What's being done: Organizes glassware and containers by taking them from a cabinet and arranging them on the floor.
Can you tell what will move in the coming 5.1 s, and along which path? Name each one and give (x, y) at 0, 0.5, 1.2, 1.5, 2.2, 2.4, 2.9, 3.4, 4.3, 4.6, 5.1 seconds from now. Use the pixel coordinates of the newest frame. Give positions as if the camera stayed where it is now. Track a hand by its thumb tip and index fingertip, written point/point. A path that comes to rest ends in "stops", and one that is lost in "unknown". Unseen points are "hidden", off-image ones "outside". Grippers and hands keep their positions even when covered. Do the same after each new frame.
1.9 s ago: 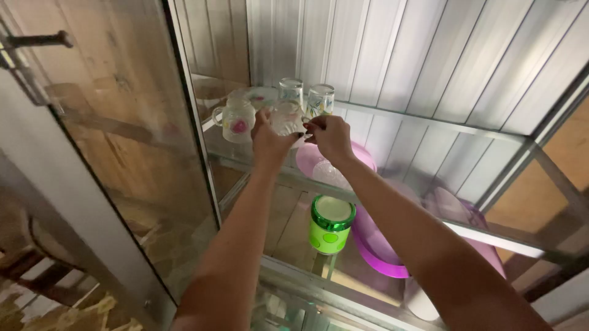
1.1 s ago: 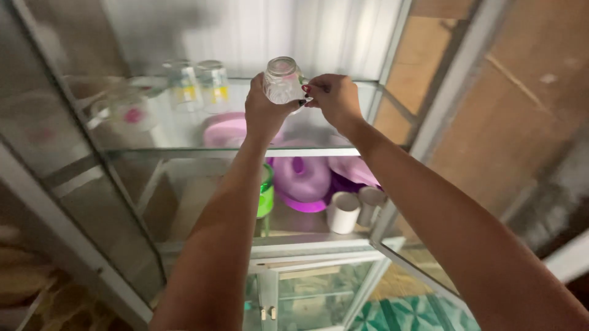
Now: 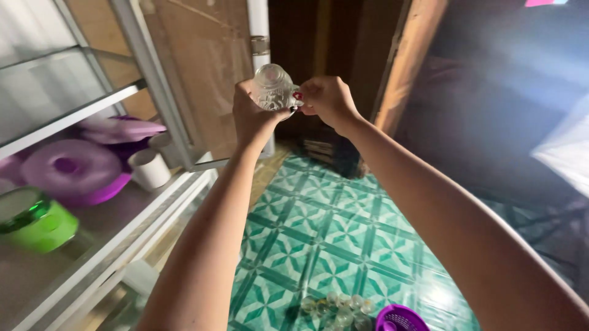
clear embossed glass mug: (274, 88) (388, 111) (559, 181) (549, 197) (453, 234) (423, 249) (389, 283) (379, 308) (377, 318) stops
left hand: (288, 108)/(256, 84) (388, 129)/(356, 99) (527, 197)/(496, 154) (526, 211)/(503, 173) (458, 236)/(430, 208) (429, 265)/(410, 225) (388, 293)/(385, 263) (378, 315)/(379, 292) (374, 327)/(377, 304) (372, 329)/(375, 306) outside/(375, 309)
right hand: (297, 93)/(299, 96) (399, 116)/(398, 116) (550, 182)/(545, 183) (550, 204)/(543, 202) (471, 237)/(462, 235) (438, 253)/(431, 253) (402, 289)/(399, 290) (392, 302)/(393, 309) (380, 321)/(388, 327) (379, 324)/outside (380, 330)/outside

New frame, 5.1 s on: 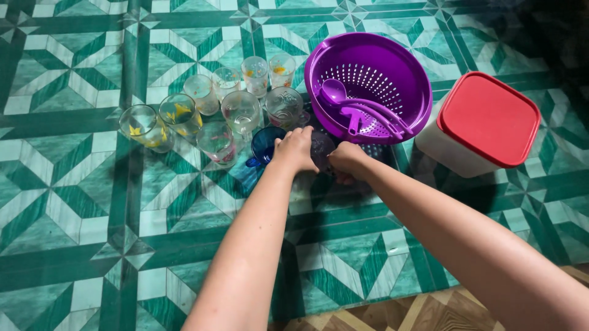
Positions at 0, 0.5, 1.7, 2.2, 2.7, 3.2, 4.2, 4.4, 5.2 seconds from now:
clear embossed glass mug: (320, 149) (320, 151) (338, 163) stops
left hand: (316, 173)/(310, 128) (315, 175)/(309, 131) (239, 43)/(244, 34) outside unknown
right hand: (331, 160)/(335, 171) (330, 163)/(332, 173) (261, 38)/(260, 33) unknown

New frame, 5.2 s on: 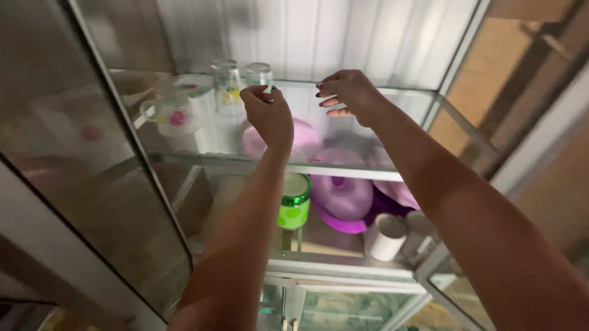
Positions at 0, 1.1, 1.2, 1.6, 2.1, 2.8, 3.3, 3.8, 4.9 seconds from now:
glass tumbler with yellow and blue print: (260, 81) (258, 97) (264, 93) (307, 76) (402, 88) (521, 161) outside outside outside
left hand: (273, 91)/(264, 89) (244, 113)/(239, 105) (250, 109)/(245, 101) (283, 92)/(271, 88) (377, 105)/(366, 97) (498, 172)/(477, 139) outside outside outside
right hand: (321, 90)/(319, 88) (246, 114)/(267, 102) (252, 111)/(274, 101) (290, 84)/(313, 85) (387, 80)/(389, 98) (527, 144)/(499, 175) outside outside outside

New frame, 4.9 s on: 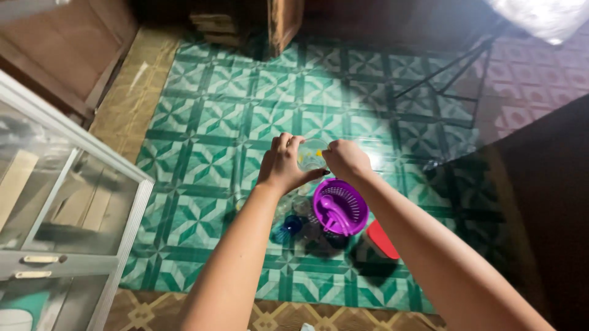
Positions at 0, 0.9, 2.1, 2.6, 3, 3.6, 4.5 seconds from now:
glass tumbler with yellow and blue print: (312, 158) (264, 211) stops
left hand: (325, 174)/(302, 140) (270, 220)/(256, 205) (259, 218)/(257, 208) (258, 216)/(258, 209) (261, 218)/(258, 208) (260, 210)/(260, 204) (255, 175)/(255, 169)
right hand: (325, 152)/(330, 156) (270, 206)/(273, 206) (268, 213)/(272, 218) (269, 213)/(275, 214) (272, 212)/(274, 214) (273, 202)/(276, 198) (274, 179)/(271, 178)

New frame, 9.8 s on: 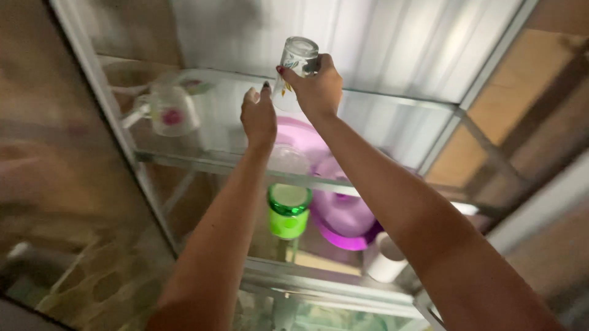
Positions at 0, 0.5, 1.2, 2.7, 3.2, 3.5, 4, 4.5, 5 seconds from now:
glass tumbler with yellow and blue print: (296, 72) (418, 120) outside outside outside outside outside outside outside
left hand: (265, 86)/(254, 88) (361, 99)/(355, 97) outside outside outside outside outside outside outside
right hand: (280, 70)/(309, 67) (405, 98)/(429, 109) outside outside outside outside outside outside outside

